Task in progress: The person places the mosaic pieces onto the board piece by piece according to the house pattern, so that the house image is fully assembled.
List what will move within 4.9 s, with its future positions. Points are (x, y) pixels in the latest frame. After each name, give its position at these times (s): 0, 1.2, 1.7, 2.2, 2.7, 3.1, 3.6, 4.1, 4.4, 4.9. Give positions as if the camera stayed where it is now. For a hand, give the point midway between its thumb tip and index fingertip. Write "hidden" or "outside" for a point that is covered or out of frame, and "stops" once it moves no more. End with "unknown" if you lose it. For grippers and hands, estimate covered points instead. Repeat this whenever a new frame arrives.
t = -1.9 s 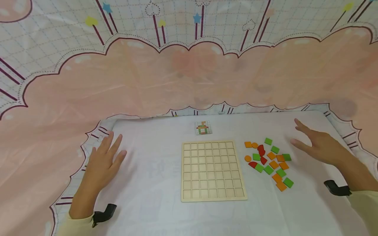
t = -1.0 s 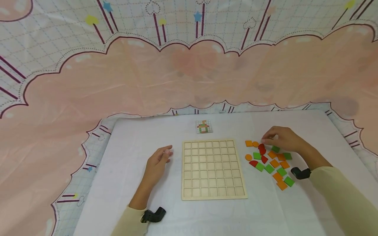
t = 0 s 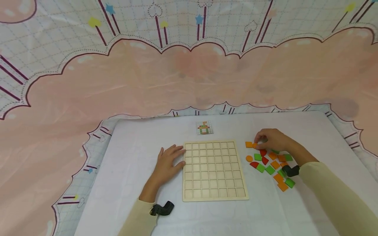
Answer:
orange round tile: (255, 146) (238, 139) (221, 141) (216, 141) (214, 143) (215, 145) stops
right hand: (251, 146) (234, 138) (218, 139) (212, 140) (212, 141) (213, 143) (213, 144) (214, 144) (214, 143) (228, 141)

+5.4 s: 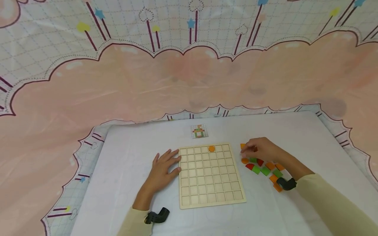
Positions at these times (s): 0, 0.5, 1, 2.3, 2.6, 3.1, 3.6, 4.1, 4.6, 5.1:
orange round tile: (245, 161) (244, 160) (243, 161) (223, 152) (215, 149) (206, 147) (204, 147) (204, 148) stops
right hand: (238, 155) (240, 162) (240, 162) (219, 150) (211, 147) (202, 144) stops

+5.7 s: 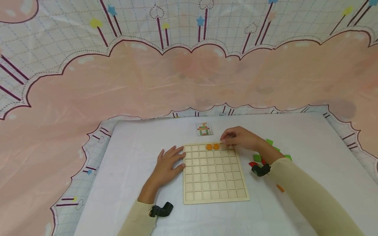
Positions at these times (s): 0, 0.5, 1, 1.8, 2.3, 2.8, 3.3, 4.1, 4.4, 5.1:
orange square tile: (249, 145) (249, 145) (249, 145) (248, 146) (248, 146) (248, 145) (239, 143) (220, 147) (215, 150) (210, 153)
right hand: (217, 141) (231, 144) (245, 148) (245, 147) (244, 146) (244, 144) (236, 141) (216, 145) (212, 147) (206, 151)

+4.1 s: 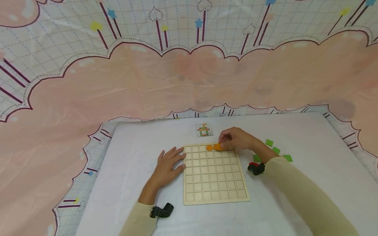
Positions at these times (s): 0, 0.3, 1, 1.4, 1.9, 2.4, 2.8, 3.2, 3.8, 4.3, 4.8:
orange square tile: (220, 147) (215, 150) (210, 153) stops
right hand: (216, 145) (212, 147) (206, 151) (206, 153) (206, 153) (209, 154) (214, 154) (224, 152) (239, 146) (254, 142) (262, 143)

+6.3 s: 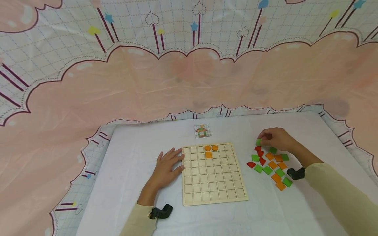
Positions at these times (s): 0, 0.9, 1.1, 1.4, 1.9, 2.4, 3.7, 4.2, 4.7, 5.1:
green square tile: (259, 142) (230, 153) (224, 155) (218, 157) (210, 160) stops
right hand: (255, 141) (226, 150) (220, 153) (214, 155) (206, 158) (204, 160) (211, 160) (225, 152) (244, 146) (251, 148)

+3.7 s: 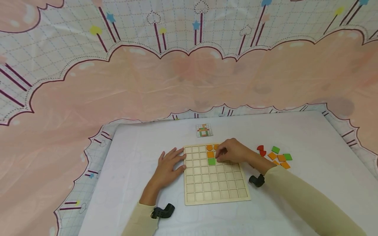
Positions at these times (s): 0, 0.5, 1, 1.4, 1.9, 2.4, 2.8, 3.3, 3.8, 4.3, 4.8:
red quarter-circle tile: (260, 147) (260, 147) (260, 147) (260, 147) (261, 149) (260, 150) (253, 147) (243, 147) (231, 153) (222, 155) (219, 156)
right hand: (213, 160) (227, 152) (246, 146) (253, 148) (253, 149) (253, 150) (247, 149) (236, 147) (226, 151) (217, 153) (214, 154)

